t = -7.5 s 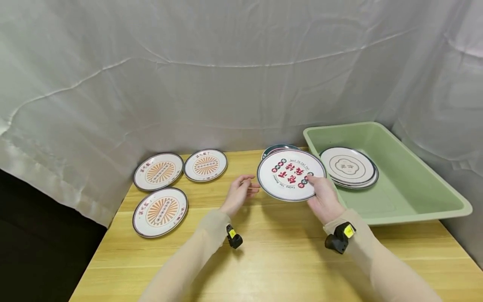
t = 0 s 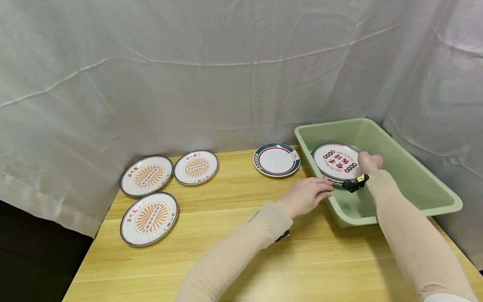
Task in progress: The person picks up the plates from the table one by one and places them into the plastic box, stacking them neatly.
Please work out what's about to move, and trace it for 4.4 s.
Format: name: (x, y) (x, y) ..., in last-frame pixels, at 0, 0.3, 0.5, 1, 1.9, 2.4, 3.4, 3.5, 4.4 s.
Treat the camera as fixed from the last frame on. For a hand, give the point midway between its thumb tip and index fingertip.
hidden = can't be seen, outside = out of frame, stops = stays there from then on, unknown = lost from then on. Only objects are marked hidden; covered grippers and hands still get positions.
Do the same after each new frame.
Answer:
white plate with teal rim and red ring: (277, 160) (277, 160) (277, 160) (277, 160) (277, 160) (277, 160) (275, 161) (274, 162) (258, 180)
left hand: (334, 191) (334, 191) (334, 192) (322, 180) (263, 166) (265, 168) (265, 170) (264, 172) (244, 193)

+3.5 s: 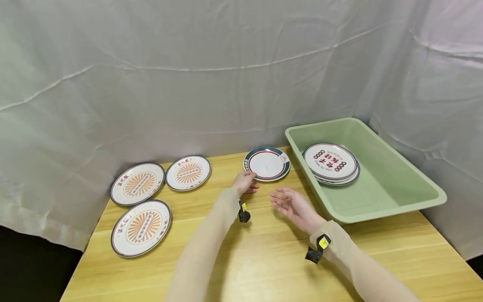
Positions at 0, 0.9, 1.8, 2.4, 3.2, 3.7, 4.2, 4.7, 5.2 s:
white plate with teal rim and red ring: (266, 164) (250, 183) (241, 192) stops
left hand: (257, 174) (237, 196) (217, 187) (224, 189) (225, 189) (224, 184) stops
right hand: (280, 191) (272, 189) (273, 179) (272, 183) (270, 185) (270, 185) (273, 185) stops

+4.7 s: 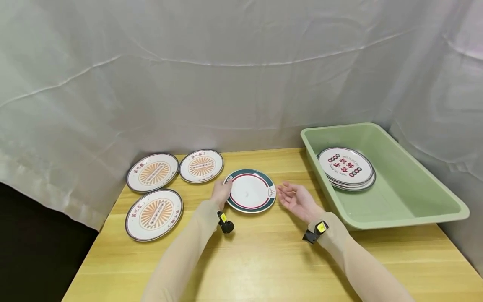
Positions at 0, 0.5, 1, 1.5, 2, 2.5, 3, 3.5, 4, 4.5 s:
white plate with teal rim and red ring: (250, 191) (250, 190) (253, 187) (258, 184) (267, 184) (269, 189) (271, 190) (274, 193) (276, 189) (281, 181)
left hand: (232, 179) (232, 179) (233, 177) (239, 175) (247, 174) (250, 176) (252, 177) (251, 179) (248, 177) (246, 172)
right hand: (285, 186) (285, 186) (287, 186) (287, 185) (292, 178) (291, 178) (288, 183) (290, 188) (293, 186) (301, 179)

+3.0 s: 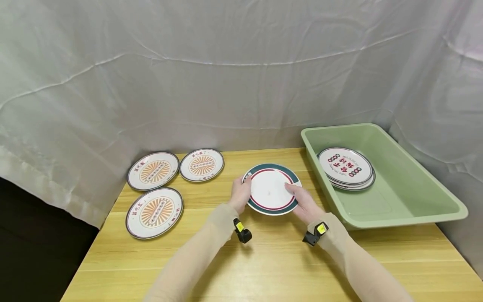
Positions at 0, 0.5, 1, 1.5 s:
white plate with teal rim and red ring: (271, 190) (274, 192) (276, 188) (281, 180)
right hand: (287, 182) (290, 188) (293, 185) (301, 178)

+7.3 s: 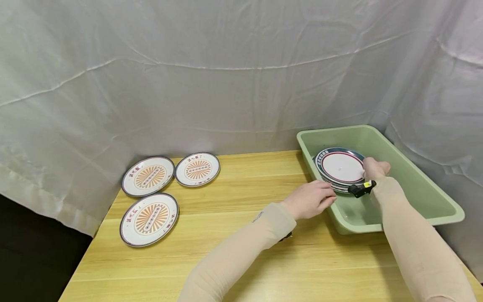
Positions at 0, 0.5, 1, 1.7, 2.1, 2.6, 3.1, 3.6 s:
left hand: (336, 199) (336, 199) (314, 189) (238, 170) (195, 175) (152, 186) (137, 196) (136, 199)

